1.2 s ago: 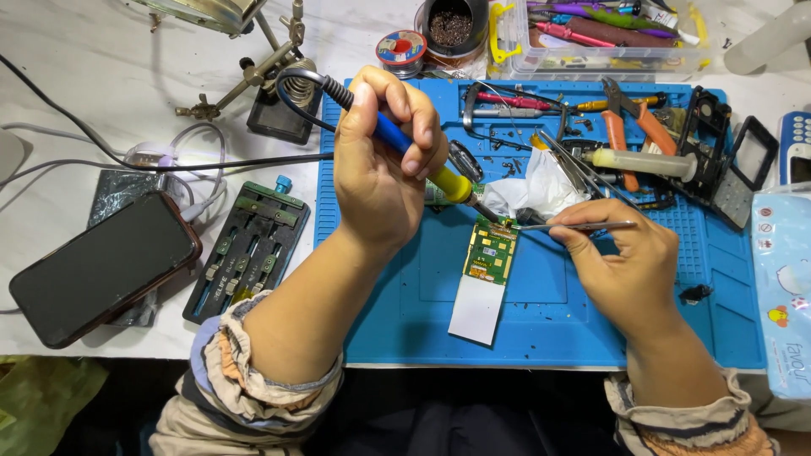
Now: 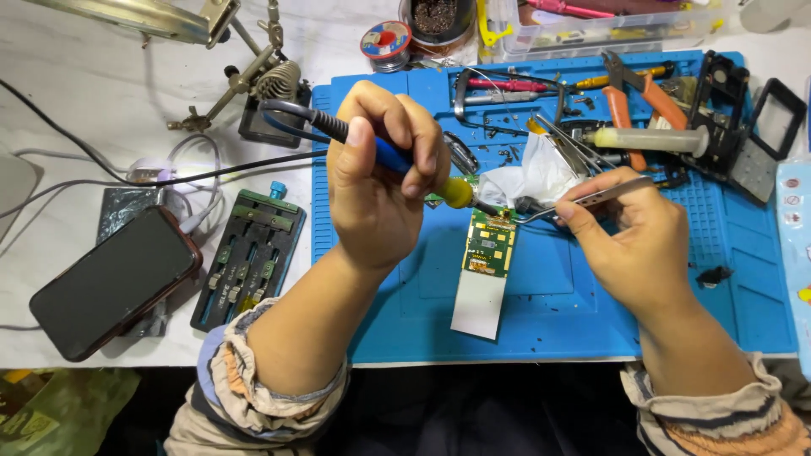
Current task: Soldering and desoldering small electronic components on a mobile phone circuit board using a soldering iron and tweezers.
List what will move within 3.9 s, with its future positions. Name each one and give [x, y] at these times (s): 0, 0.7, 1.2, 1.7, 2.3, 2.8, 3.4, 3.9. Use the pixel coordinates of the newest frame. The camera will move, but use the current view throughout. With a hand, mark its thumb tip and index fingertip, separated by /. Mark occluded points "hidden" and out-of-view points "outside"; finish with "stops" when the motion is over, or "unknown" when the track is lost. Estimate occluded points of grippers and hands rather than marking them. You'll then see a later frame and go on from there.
curved metal tweezers: [585, 200] [575, 200] [571, 194] [575, 194] [573, 196] [571, 197] stops
green phone circuit board with white display: [484, 272] [488, 267] [491, 265] [490, 267] [496, 267] [500, 269] [510, 271] [512, 271]
left hand: [364, 123]/[396, 144] [365, 123]/[396, 144] [367, 128]/[399, 145] [357, 119]/[393, 139] [370, 121]/[396, 144] [360, 112]/[387, 137] [355, 111]/[387, 137] [349, 108]/[382, 135]
right hand: [560, 201]/[572, 199] [549, 199]/[556, 200] [544, 194]/[554, 195] [550, 194]/[558, 194] [547, 196]/[555, 197] [547, 196]/[554, 200] [542, 198]/[550, 203] [542, 200]/[551, 202]

